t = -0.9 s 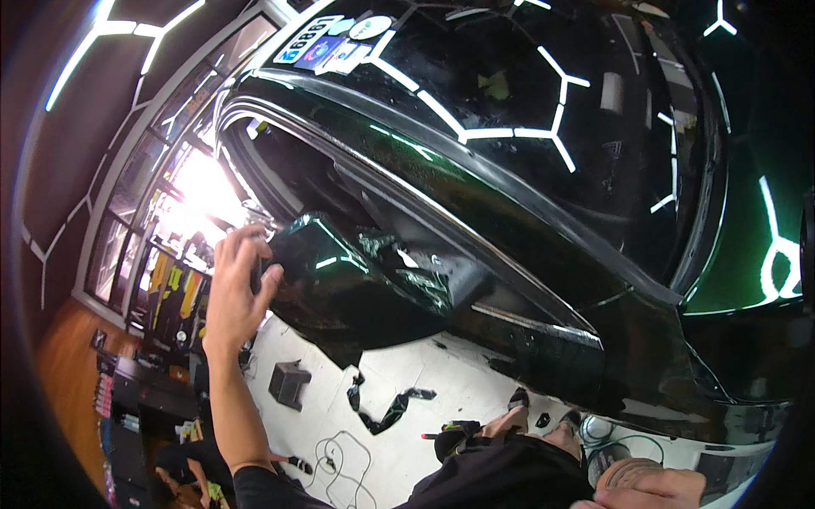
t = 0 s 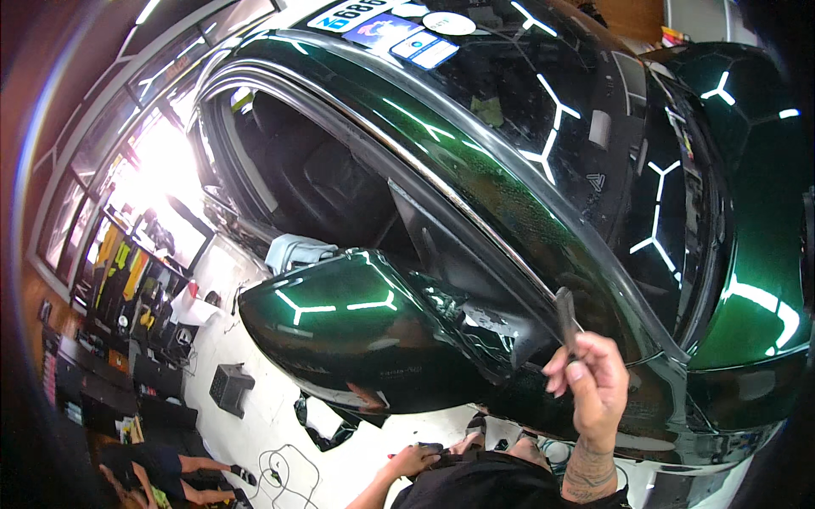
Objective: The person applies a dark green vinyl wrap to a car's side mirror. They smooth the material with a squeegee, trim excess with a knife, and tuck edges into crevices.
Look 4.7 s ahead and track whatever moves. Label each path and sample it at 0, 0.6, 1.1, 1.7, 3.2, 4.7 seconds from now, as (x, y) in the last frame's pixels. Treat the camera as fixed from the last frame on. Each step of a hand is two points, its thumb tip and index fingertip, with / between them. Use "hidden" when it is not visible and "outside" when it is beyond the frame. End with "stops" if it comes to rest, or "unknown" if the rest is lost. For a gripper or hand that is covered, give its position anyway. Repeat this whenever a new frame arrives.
slim metal knife: (568, 331) (313, 410) (422, 370) (387, 346) (452, 359) (457, 420)
left hand: (440, 456)/(440, 456) (352, 453)/(347, 409) (351, 397)/(402, 358) (329, 381)/(371, 345) (403, 376)/(435, 348) (467, 447)/(398, 413)
right hand: (565, 370)/(564, 338) (493, 415)/(488, 375) (494, 396)/(481, 354) (508, 375)/(496, 360) (498, 374)/(483, 357) (504, 374)/(493, 350)

